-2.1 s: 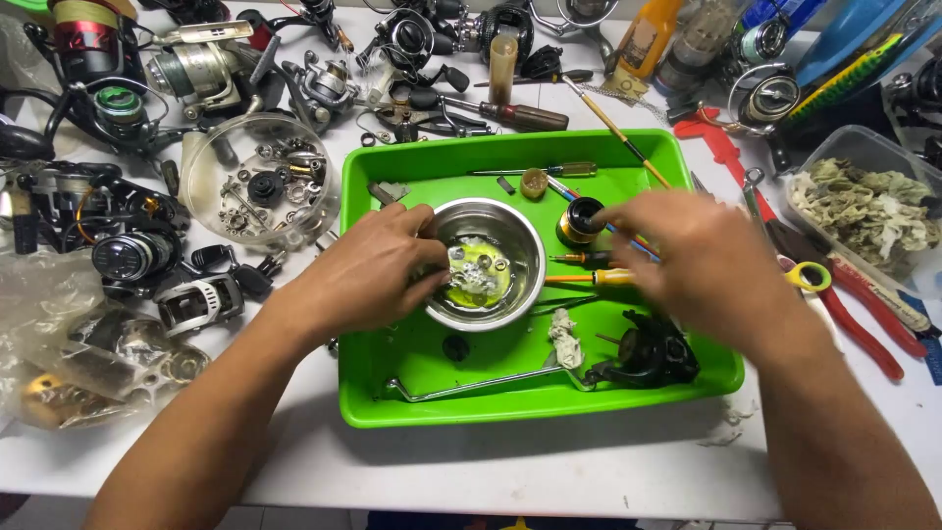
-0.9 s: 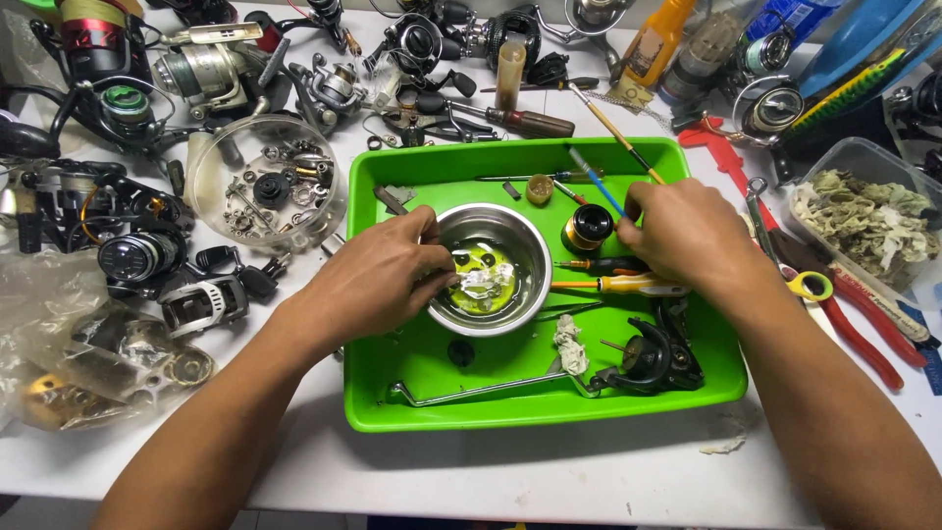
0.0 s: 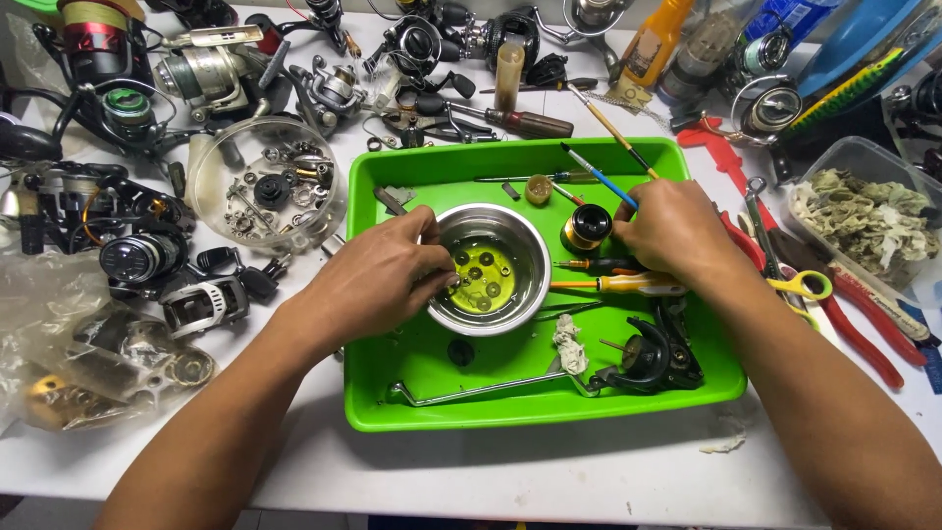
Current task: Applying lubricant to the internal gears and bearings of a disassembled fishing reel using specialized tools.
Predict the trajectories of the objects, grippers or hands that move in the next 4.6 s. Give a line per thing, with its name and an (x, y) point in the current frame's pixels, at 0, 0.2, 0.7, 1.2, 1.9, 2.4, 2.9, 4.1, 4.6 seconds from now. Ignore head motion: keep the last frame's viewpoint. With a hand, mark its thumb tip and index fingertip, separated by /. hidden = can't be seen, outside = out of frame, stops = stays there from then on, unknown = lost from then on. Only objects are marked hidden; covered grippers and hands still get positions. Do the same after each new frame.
blue-handled paintbrush: (618, 191) (626, 184) (637, 176) (632, 175) (635, 194) (607, 196) (531, 142) (598, 187) (633, 137)
red-handled paintbrush: (575, 197) (603, 205) (613, 193) (596, 195) (573, 200) (573, 200) hidden (581, 208) (616, 149)
black and gold reel spool: (587, 228) (587, 228) (587, 228) (587, 228) (587, 228) (589, 229) (518, 178) (433, 187) (433, 187)
stainless steel bowl: (486, 269) (486, 270) (487, 268) (485, 269) (484, 271) (482, 271) (480, 286) stops
metal bail wire with line roller: (455, 280) (453, 283) (457, 280) (454, 283) (455, 281) (453, 281) (448, 298) stops
left hand: (445, 278)/(445, 277) (444, 279)/(444, 280) (455, 281)/(447, 274) (445, 278)/(443, 280) (442, 275)/(447, 276) (438, 278)/(443, 279) (438, 299)/(438, 296) stops
right hand: (614, 226)/(620, 226) (622, 218)/(631, 217) (635, 207)/(638, 201) (617, 206)/(623, 201) (627, 226)/(623, 215) (583, 240)/(605, 199) (514, 196)/(522, 159) (592, 222)/(600, 220) (622, 172)/(636, 141)

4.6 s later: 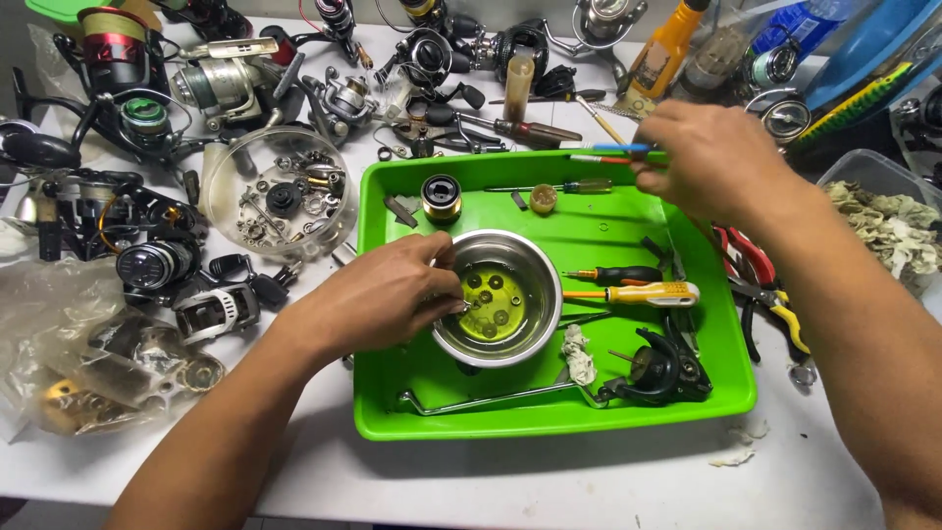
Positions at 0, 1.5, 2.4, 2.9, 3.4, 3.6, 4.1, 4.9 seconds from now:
blue-handled paintbrush: (640, 149) (571, 227) (571, 276) (615, 305) (598, 323) (597, 326) (603, 317) (598, 312)
metal bail wire with line roller: (464, 306) (469, 297) (464, 266) (468, 265) (469, 268) (470, 266) (470, 267) (465, 244)
left hand: (449, 309)/(447, 305) (465, 302)/(458, 292) (449, 242)/(456, 260) (454, 240)/(463, 257) (457, 243)/(465, 261) (455, 245)/(462, 261) (455, 242)/(465, 260) (443, 226)/(455, 244)
right hand: (630, 183)/(644, 153) (605, 252)/(575, 252) (537, 287)/(524, 286) (557, 291)/(542, 293) (541, 306)/(527, 304) (542, 308)/(525, 306) (549, 302)/(531, 300) (560, 295)/(545, 285)

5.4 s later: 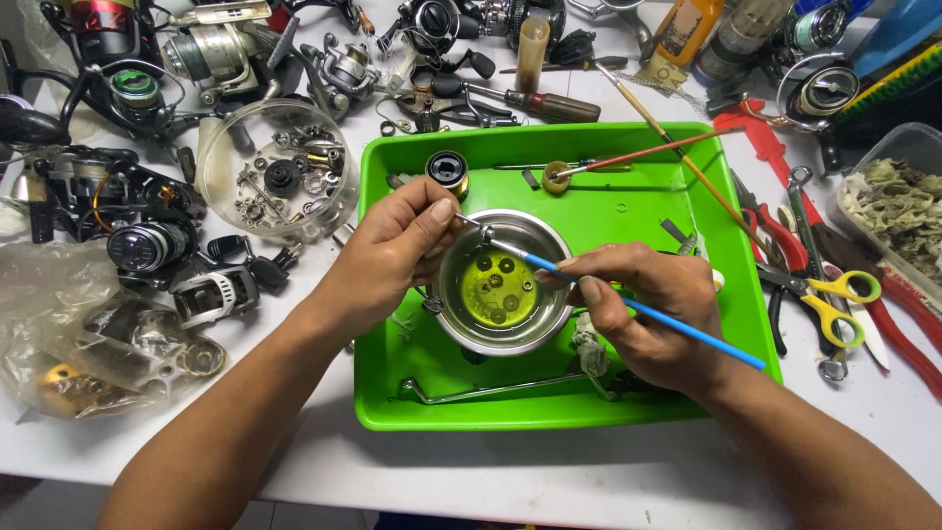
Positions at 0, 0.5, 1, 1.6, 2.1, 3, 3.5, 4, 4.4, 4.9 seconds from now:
blue-handled paintbrush: (626, 302) (620, 296) (644, 296) (652, 289) (652, 283) (623, 321) (629, 313) (603, 353) (574, 378) (592, 317)
metal bail wire with line roller: (473, 224) (473, 225) (476, 235) (480, 250) (479, 249) (478, 242) (475, 241) (475, 254) (473, 255) (484, 277)
left hand: (448, 206)/(465, 225) (450, 207)/(463, 226) (454, 213)/(465, 232) (467, 224)/(475, 243) (464, 222)/(472, 240) (459, 219)/(470, 239) (458, 212)/(464, 234) (460, 225)/(468, 246) (461, 231)/(462, 248) (468, 279)/(459, 283)
right hand: (585, 282)/(563, 271) (580, 275)/(557, 264) (588, 283)/(576, 274) (591, 278)/(567, 274) (595, 272)/(569, 272) (567, 297)/(544, 303) (574, 288)/(549, 296) (560, 342)/(538, 325) (533, 362)/(519, 353) (543, 305)/(533, 305)

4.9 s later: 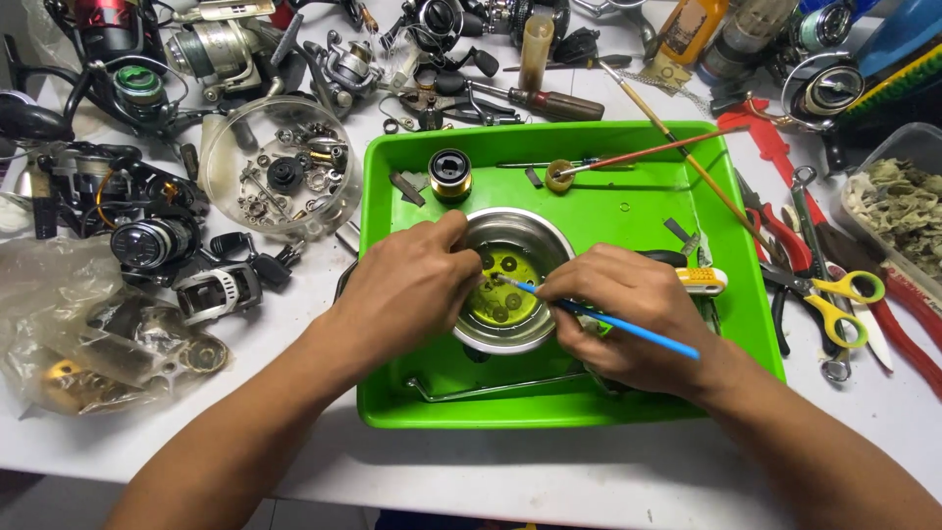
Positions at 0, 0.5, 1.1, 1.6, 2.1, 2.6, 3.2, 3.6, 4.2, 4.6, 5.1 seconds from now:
blue-handled paintbrush: (596, 315) (591, 297) (601, 273) (599, 293) (607, 274) (661, 299) (597, 367) (584, 370) (597, 364) (605, 364) (618, 365)
metal bail wire with line roller: (487, 275) (488, 275) (481, 261) (483, 255) (482, 252) (480, 245) (484, 248) (485, 246) (480, 249) stops
left hand: (471, 277)/(463, 281) (470, 276)/(462, 276) (471, 236)/(462, 245) (465, 226)/(470, 244) (465, 223)/(470, 241) (463, 216)/(468, 238) (467, 221)/(474, 241) (465, 219)/(475, 239) (467, 218)/(472, 240) (468, 225)/(473, 245) (469, 226)/(474, 247)
right hand: (547, 303)/(537, 303) (545, 294)/(535, 290) (553, 280)/(551, 280) (560, 289)/(546, 291) (555, 272)/(566, 281) (590, 280)/(572, 272) (547, 321)/(530, 319) (549, 327)/(523, 316) (552, 324)/(528, 319) (558, 321)/(532, 319) (559, 324)/(542, 322)

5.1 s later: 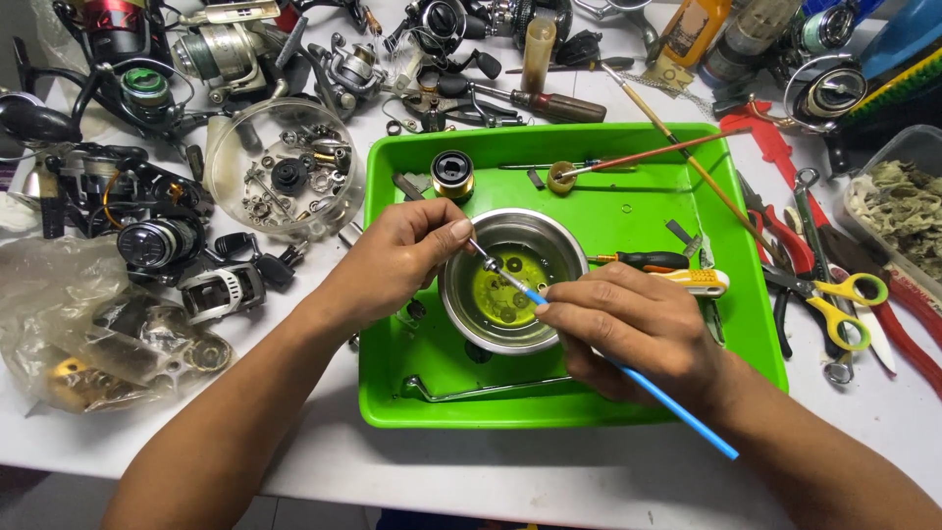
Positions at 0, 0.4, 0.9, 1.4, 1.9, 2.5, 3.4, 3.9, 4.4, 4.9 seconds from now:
blue-handled paintbrush: (618, 365) (645, 342) (637, 340) (647, 324) (652, 323) (640, 334) (648, 330) (662, 323) (656, 286) (659, 256)
metal bail wire with line roller: (483, 255) (484, 259) (485, 259) (485, 253) (486, 249) (487, 252) (486, 249) (488, 252) (497, 270) (500, 275)
left hand: (470, 227)/(475, 248) (474, 229)/(479, 248) (476, 228)/(481, 247) (471, 225)/(476, 246) (474, 224)/(481, 245) (475, 223)/(480, 246) (472, 220)/(482, 240) (476, 225)/(479, 242) (488, 246)/(488, 260) (494, 249)/(491, 264)
right hand: (559, 324)/(542, 322) (572, 315)/(553, 310) (569, 312)/(546, 307) (574, 299)/(547, 293) (587, 300)/(558, 285) (571, 309)/(547, 295) (583, 302)/(552, 286) (594, 295)/(568, 284) (589, 265)/(560, 274) (598, 254)/(573, 269)

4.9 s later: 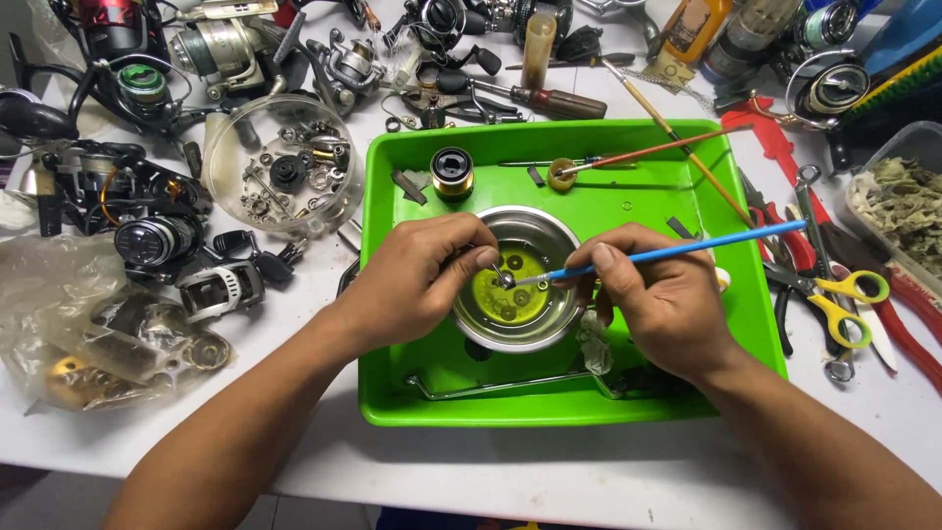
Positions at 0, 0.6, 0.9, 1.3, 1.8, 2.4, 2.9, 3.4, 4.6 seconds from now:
blue-handled paintbrush: (659, 253) (620, 375) (603, 383) (609, 393) (697, 300) (682, 299) (699, 261) (614, 260) (636, 241)
metal bail wire with line roller: (499, 272) (496, 258) (494, 257) (492, 254) (484, 251) (491, 255) (476, 247) (481, 260) (480, 260)
left hand: (493, 246)/(490, 261) (478, 232)/(483, 248) (476, 226)/(483, 248) (475, 224)/(483, 249) (468, 223)/(469, 244) (477, 228)/(477, 252) (465, 218)/(458, 244) (476, 232)/(465, 254) (475, 234)/(466, 255)
right hand: (598, 251)/(572, 266) (556, 330)/(545, 325) (550, 332)/(538, 328) (554, 337)/(542, 335) (629, 278)/(593, 280) (610, 278)/(579, 279) (631, 255)/(604, 255) (566, 280)/(560, 268) (586, 270)/(581, 262)

